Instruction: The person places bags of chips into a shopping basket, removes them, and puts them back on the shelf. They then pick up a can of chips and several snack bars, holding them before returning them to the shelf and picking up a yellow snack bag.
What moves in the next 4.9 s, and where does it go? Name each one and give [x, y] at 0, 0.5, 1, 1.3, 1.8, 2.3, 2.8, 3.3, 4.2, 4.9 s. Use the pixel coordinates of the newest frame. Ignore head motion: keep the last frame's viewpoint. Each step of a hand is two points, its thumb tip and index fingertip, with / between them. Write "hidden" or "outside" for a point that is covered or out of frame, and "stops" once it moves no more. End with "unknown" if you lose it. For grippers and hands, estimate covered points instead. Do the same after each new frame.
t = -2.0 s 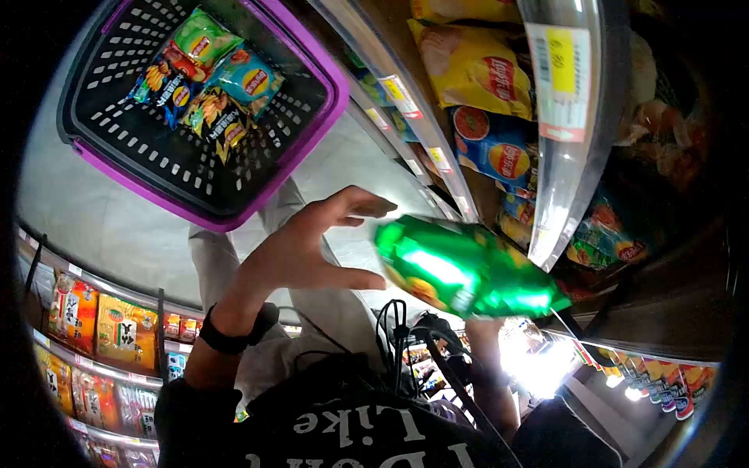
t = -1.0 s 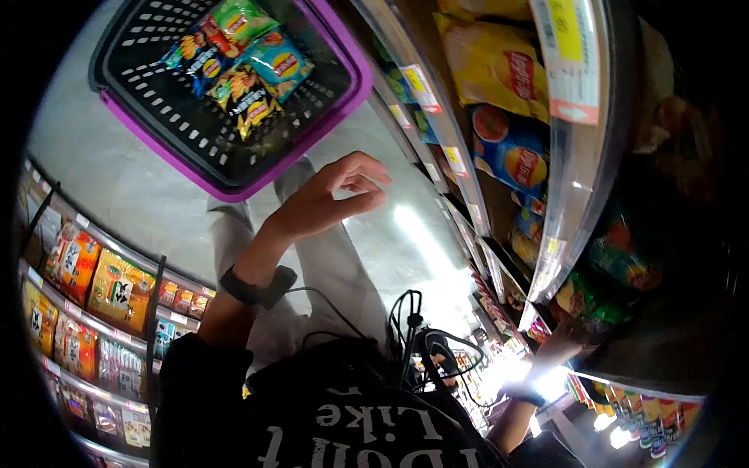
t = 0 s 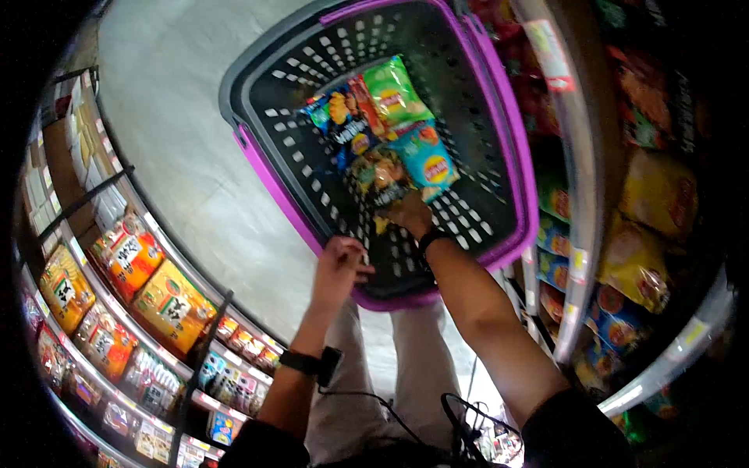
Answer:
black and yellow chip bag: [380, 181] [378, 188] [467, 298] [528, 237] [462, 100] hidden outside stops
black and blue chip bag: [342, 124] [342, 124] [342, 124] [342, 124] [342, 124] [342, 124] [342, 124] [340, 122] [457, 151] [666, 67]
left hand: [356, 245]/[357, 241] [347, 238]/[352, 236] [358, 267]/[453, 243] [422, 221]/[478, 190] [346, 111]/[368, 65] [248, 121]/[266, 118] [256, 131]/[259, 128] [270, 148]/[272, 145] [405, 162]/[405, 155] [460, 110]/[464, 107]
right hand: [376, 211]/[399, 182] [386, 218]/[403, 199] [534, 351]/[525, 323] [586, 291]/[645, 258] [503, 119]/[532, 97] unknown

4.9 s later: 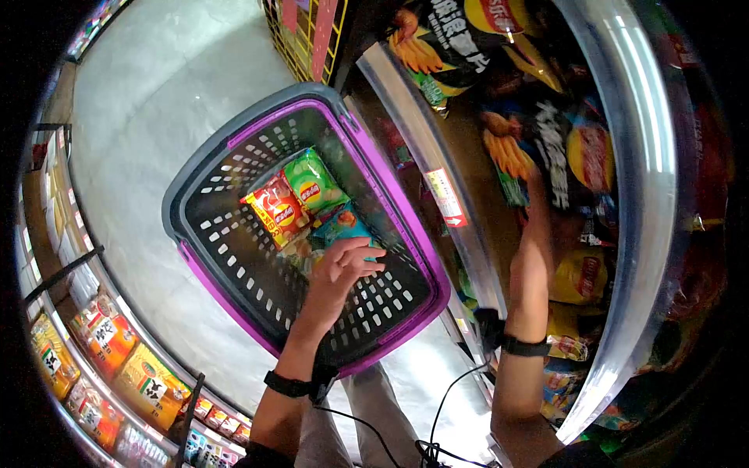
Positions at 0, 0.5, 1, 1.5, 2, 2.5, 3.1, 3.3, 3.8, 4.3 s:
black and blue chip bag: [550, 152] [516, 137] stops
teal chip bag: [345, 228] [345, 228] [346, 231] [349, 237] [380, 358] outside [617, 423] [603, 418] [605, 430] [606, 440]
left hand: [354, 252]/[366, 236] [247, 269]/[270, 267] [265, 276]/[279, 276] [280, 285]/[290, 283] [335, 382]/[312, 348] outside [477, 453]/[479, 424] [398, 387]/[383, 368] [343, 353]/[326, 347] [286, 327]/[276, 331]
right hand: [532, 160]/[563, 149] [385, 264]/[400, 251] [356, 238]/[346, 242] [353, 250]/[353, 256] [429, 397]/[463, 343] outside/[579, 430] [606, 438]/[627, 438] [593, 440]/[601, 430] [599, 443]/[606, 439] [558, 437]/[554, 434]

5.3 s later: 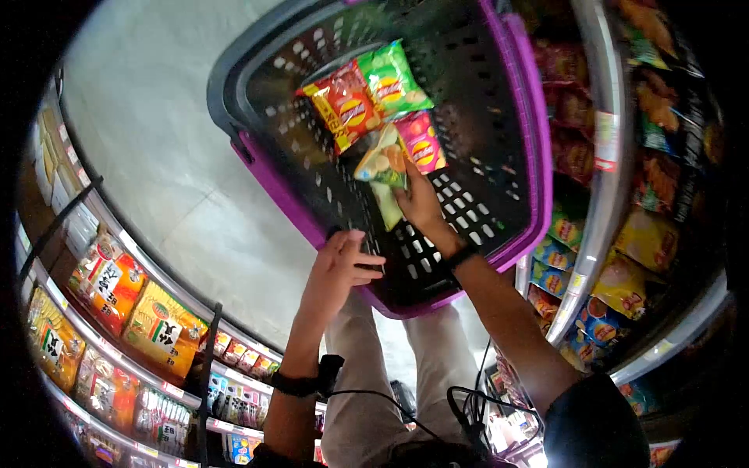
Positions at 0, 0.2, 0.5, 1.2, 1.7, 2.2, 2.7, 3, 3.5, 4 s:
pale yellow and green chip bag: [384, 167] [434, 229] [601, 345] [674, 370] stops
pink chip bag: [420, 143] [420, 143] [420, 143] [420, 143] [420, 143] [420, 143] [410, 137] [411, 149] [597, 299] hidden
left hand: [355, 231]/[365, 233] [340, 225]/[362, 215] [579, 409]/[575, 308] [621, 424]/[639, 356] [536, 304]/[524, 277] [412, 244]/[409, 243] [415, 248]/[417, 233] [402, 229]/[401, 223] [581, 384]/[597, 289] unknown
right hand: [398, 186]/[406, 153] [481, 260]/[458, 227] [573, 397]/[609, 413] [669, 390]/[669, 383] [669, 368]/[684, 369] [510, 274]/[516, 243] [401, 159]/[435, 130] [411, 165]/[422, 142] [609, 348]/[627, 349] unknown

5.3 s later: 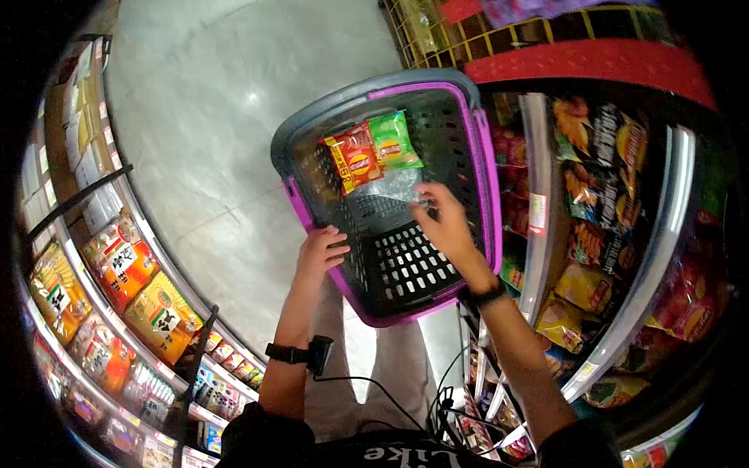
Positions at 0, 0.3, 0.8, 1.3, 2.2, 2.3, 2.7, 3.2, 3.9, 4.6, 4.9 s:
red chip bag: [352, 157] [350, 157] [354, 168] [458, 221] [624, 378] [633, 374] [643, 356] [654, 364] stops
light green chip bag: [394, 140] [394, 140] [394, 140] [394, 140] [394, 140] [394, 140] [394, 140] [394, 140] [394, 140] [348, 138] [349, 148]
left hand: [326, 225]/[337, 229] [311, 208]/[330, 225] [312, 206]/[329, 225] [480, 297]/[466, 229] [596, 377]/[616, 333] [567, 330]/[564, 303] [389, 241]/[392, 243] [352, 231]/[345, 228] [363, 265]/[359, 267] [353, 267]/[357, 266] [361, 268]/[360, 267]
right hand: [414, 204]/[420, 185] [335, 156]/[353, 127] [351, 162]/[354, 157] [504, 286]/[509, 268] [608, 397]/[621, 400] [619, 392]/[630, 389] [613, 371]/[629, 372] [631, 375]/[643, 371] [388, 176]/[399, 155] [370, 171]/[368, 162] [366, 181]/[366, 167]

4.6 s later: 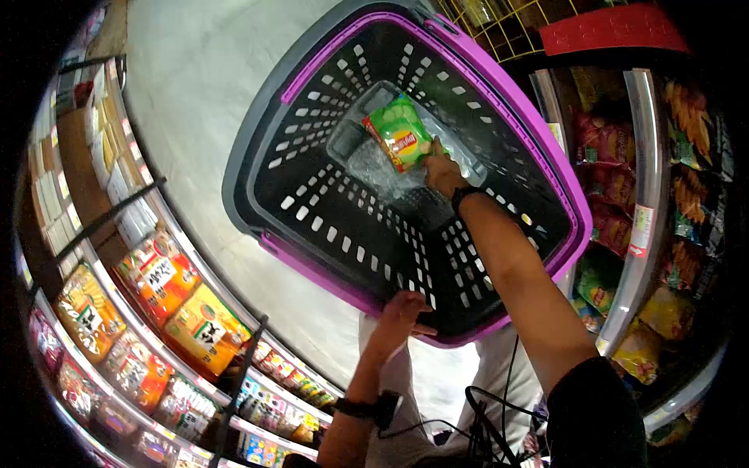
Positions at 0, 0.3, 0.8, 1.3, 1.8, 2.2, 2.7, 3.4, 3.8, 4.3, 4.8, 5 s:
light green chip bag: [400, 132] [403, 145] [525, 446] hidden hidden hidden hidden hidden hidden hidden hidden hidden
left hand: [417, 295]/[422, 292] [427, 297]/[426, 294] [484, 417]/[438, 361] unknown
right hand: [431, 171]/[427, 160] [427, 183]/[425, 166] outside unknown

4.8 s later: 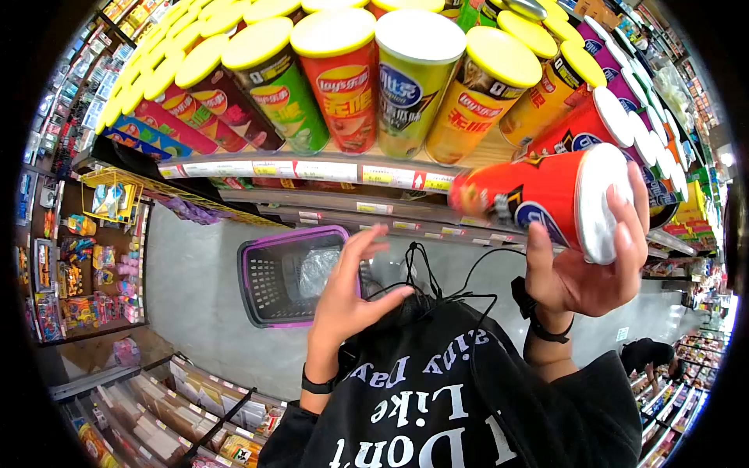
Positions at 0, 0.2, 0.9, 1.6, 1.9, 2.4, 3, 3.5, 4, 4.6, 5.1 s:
red Copico chip can with white lid: [541, 199] [462, 244] [375, 280] [407, 306] [434, 287] [485, 230] [537, 134] [529, 113] [508, 109] stops
left hand: [411, 278]/[382, 218] [406, 318]/[385, 242] [326, 308]/[379, 295] [344, 353]/[347, 291] [392, 373]/[396, 334] [378, 334]/[354, 278] [356, 335]/[340, 292] [367, 337]/[354, 295] [347, 359]/[325, 334] [413, 435]/[390, 431] outside
right hand: [532, 217]/[624, 203] [466, 221]/[493, 171] [435, 267]/[442, 204] [484, 306]/[464, 223] [418, 313]/[474, 213] [456, 279]/[546, 212] [493, 149]/[574, 134] [498, 138]/[578, 126] [425, 223]/[426, 218] [392, 358]/[388, 353] [426, 438]/[422, 434]

